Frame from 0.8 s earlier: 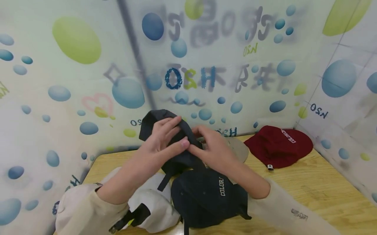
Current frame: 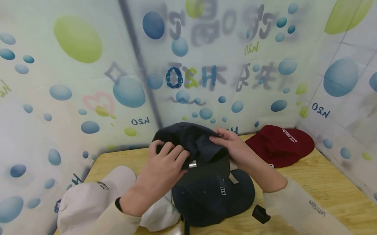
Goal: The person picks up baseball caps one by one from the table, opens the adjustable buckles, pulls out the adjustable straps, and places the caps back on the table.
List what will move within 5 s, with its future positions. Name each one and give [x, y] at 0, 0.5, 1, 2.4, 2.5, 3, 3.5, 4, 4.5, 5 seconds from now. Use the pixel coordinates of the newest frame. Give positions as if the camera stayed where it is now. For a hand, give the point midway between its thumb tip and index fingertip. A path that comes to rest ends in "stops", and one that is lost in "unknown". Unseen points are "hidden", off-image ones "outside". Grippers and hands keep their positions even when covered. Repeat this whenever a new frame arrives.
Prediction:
dark blue-gray baseball cap with white emblem: [193, 147] [197, 152] [193, 149] [192, 151] [193, 151] [192, 151] [191, 151] [191, 151] [192, 154] [191, 159]
left hand: [183, 164] [180, 157] [181, 157] [180, 161] [177, 158] [179, 162] [182, 162] [183, 161] [185, 161] [164, 157]
right hand: [206, 140] [205, 140] [190, 164] [197, 162] [198, 161] [197, 158] [187, 161] [190, 159] [194, 156] [204, 152]

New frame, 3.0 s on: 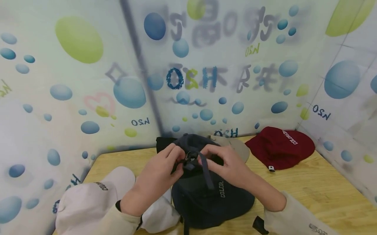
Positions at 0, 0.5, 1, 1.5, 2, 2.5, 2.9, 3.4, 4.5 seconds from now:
dark blue-gray baseball cap with white emblem: [193, 153] [191, 153] [191, 152] [191, 155] [190, 161] [190, 160] [190, 163] [187, 177] [134, 157]
left hand: [179, 163] [182, 163] [183, 163] [185, 162] [164, 158] [155, 149] [157, 155] [182, 142] [120, 125]
right hand: [197, 160] [187, 162] [190, 160] [195, 157] [204, 154] [208, 156] [209, 159] [204, 161] [214, 153]

